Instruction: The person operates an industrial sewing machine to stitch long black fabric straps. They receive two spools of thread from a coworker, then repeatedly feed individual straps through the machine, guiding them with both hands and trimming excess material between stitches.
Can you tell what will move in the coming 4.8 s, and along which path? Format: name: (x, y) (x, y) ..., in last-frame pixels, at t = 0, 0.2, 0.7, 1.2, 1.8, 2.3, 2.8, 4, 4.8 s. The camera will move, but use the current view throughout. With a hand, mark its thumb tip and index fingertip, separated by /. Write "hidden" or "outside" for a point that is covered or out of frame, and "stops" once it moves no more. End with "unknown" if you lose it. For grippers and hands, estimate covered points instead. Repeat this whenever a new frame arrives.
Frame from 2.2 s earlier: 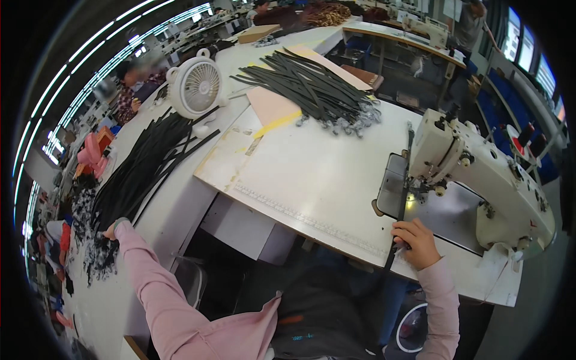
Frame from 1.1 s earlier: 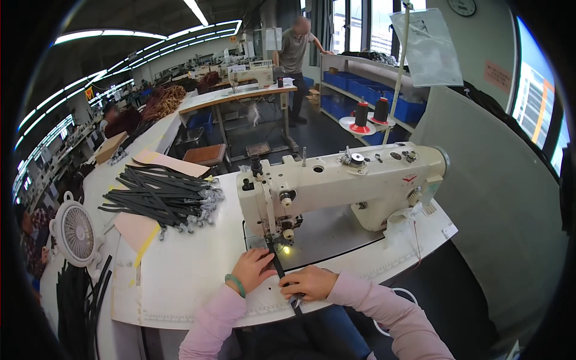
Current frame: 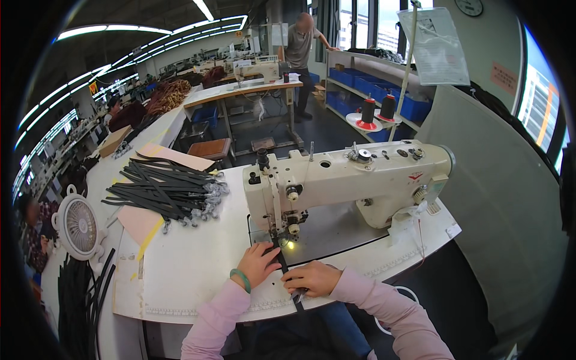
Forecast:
black strap with metal clasp: (282, 260) (281, 260) (282, 261) (282, 259) (281, 257) (279, 246) (275, 235) (268, 225) (227, 209)
small thread snips: (298, 295) (298, 295) (298, 295) (299, 293) (303, 293) (308, 293) (319, 288) hidden hidden
sewing machine handwheel: (447, 160) (447, 160) (447, 160) (447, 160) (447, 160) (447, 160) (447, 160) (458, 154) (457, 157)
right hand: (294, 292)/(290, 286) (295, 292)/(290, 287) (296, 291)/(291, 287) (298, 291)/(292, 286) (299, 288)/(291, 284) (301, 288)/(296, 282) (310, 282)/(306, 276) (459, 167)/(454, 170) (456, 167)/(451, 166)

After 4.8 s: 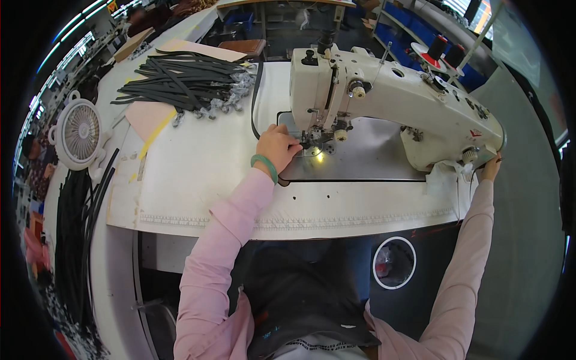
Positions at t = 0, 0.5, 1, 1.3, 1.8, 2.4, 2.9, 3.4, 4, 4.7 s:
black strap with metal clasp: (254, 103) (252, 104) (253, 103) (249, 103) (251, 102) (261, 145) (261, 141) (263, 178) (278, 241) (306, 187)
small thread snips: hidden hidden hidden hidden hidden hidden hidden (347, 213) (321, 215) (317, 224)
left hand: (297, 148)/(295, 145) (296, 147)/(296, 142) (297, 145)/(296, 140) (296, 144)/(295, 141) (296, 144)/(295, 139) (303, 175)/(303, 172) (314, 174)/(309, 166) (320, 212)/(310, 207) (327, 275)/(322, 258) (309, 266)/(298, 264)
right hand: (498, 149)/(493, 146) (496, 148)/(493, 151) (495, 151)/(491, 152) (504, 130)/(506, 129) (501, 140)/(498, 143) (492, 154)/(489, 150) (479, 166)/(473, 162) (344, 208)/(342, 201) (316, 210)/(312, 204) (318, 219)/(313, 215)

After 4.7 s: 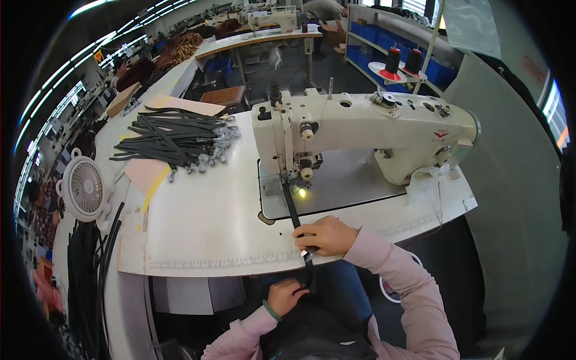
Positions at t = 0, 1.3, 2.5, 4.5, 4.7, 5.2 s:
black strap with metal clasp: (296, 221) (298, 218) (299, 218) (289, 186) (289, 185) (292, 181)
small thread snips: (309, 253) (309, 254) (315, 252) (312, 215) (313, 212) hidden
left hand: (311, 293)/(300, 291) (290, 217)/(288, 201) (294, 217)/(291, 199) (282, 206)/(290, 198) (283, 201)/(290, 193) (289, 201)/(292, 191)
right hand: (309, 248)/(303, 245) (311, 249)/(304, 244) (313, 245)/(304, 243) (315, 213)/(302, 207) (315, 210)/(304, 203) (493, 121)/(494, 121)

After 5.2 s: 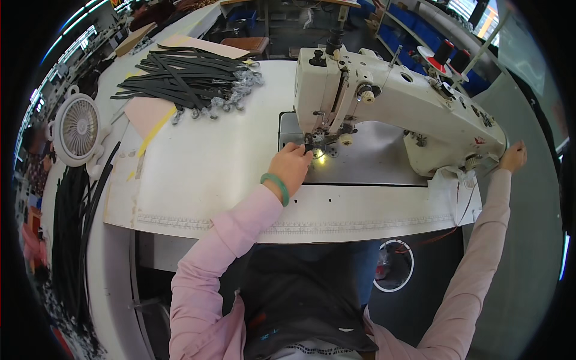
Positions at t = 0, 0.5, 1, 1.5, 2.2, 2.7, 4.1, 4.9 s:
black strap with metal clasp: (309, 144) (304, 144) (307, 143) (309, 143) (305, 143) (303, 143) (302, 141) (300, 90)
left hand: (302, 165)/(307, 155) (298, 165)/(305, 153) (300, 164)/(305, 153) (303, 162)/(307, 154) (298, 163)/(306, 152) (300, 162)/(306, 152) (298, 160)/(301, 155) (286, 130)/(285, 130)
right hand: (517, 141)/(518, 141) (502, 153)/(495, 151) (503, 145)/(499, 147) (505, 151)/(500, 150) (501, 152)/(495, 152) (502, 151)/(497, 151) (496, 158)/(491, 154) (501, 154)/(497, 149)

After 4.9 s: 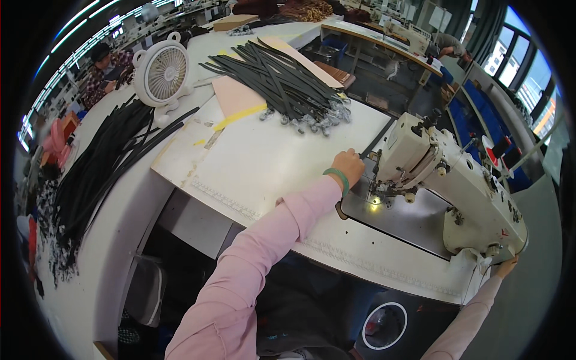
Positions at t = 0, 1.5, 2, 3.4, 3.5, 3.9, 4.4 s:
black strap with metal clasp: (376, 139) (326, 248) (343, 244) (353, 243) stops
left hand: (352, 169)/(350, 168) (319, 212)/(337, 189) (344, 216)/(353, 204) (353, 207)/(365, 197) stops
right hand: (516, 250)/(513, 245) (311, 315)/(310, 313) (512, 261)/(514, 256) (528, 226)/(525, 227) (528, 225)/(525, 226) (513, 251)/(511, 247) (523, 244)/(518, 245)

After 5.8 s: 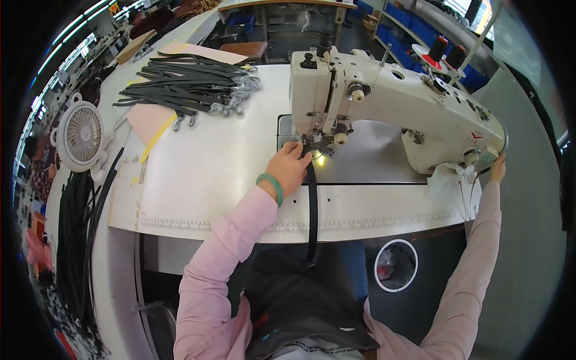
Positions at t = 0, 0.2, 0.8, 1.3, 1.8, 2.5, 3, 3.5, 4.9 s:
black strap with metal clasp: (313, 211) (317, 209) (317, 209) (313, 206) (313, 209) (317, 208) (311, 209) (318, 210) (310, 197)
left hand: (303, 168)/(313, 153) (302, 168)/(313, 153) (303, 169)/(314, 157) (300, 166)/(312, 155) (302, 167)/(310, 154) (306, 166)/(309, 157) (304, 164)/(306, 157) (305, 175)/(311, 165) (296, 109)/(297, 99)
right hand: (508, 154)/(504, 155) (507, 164)/(504, 160) (499, 160)/(495, 160) (513, 129)/(511, 129) (513, 135)/(512, 139) (509, 155)/(503, 152) (508, 147)/(504, 147) (492, 163)/(487, 157) (324, 216)/(319, 194)

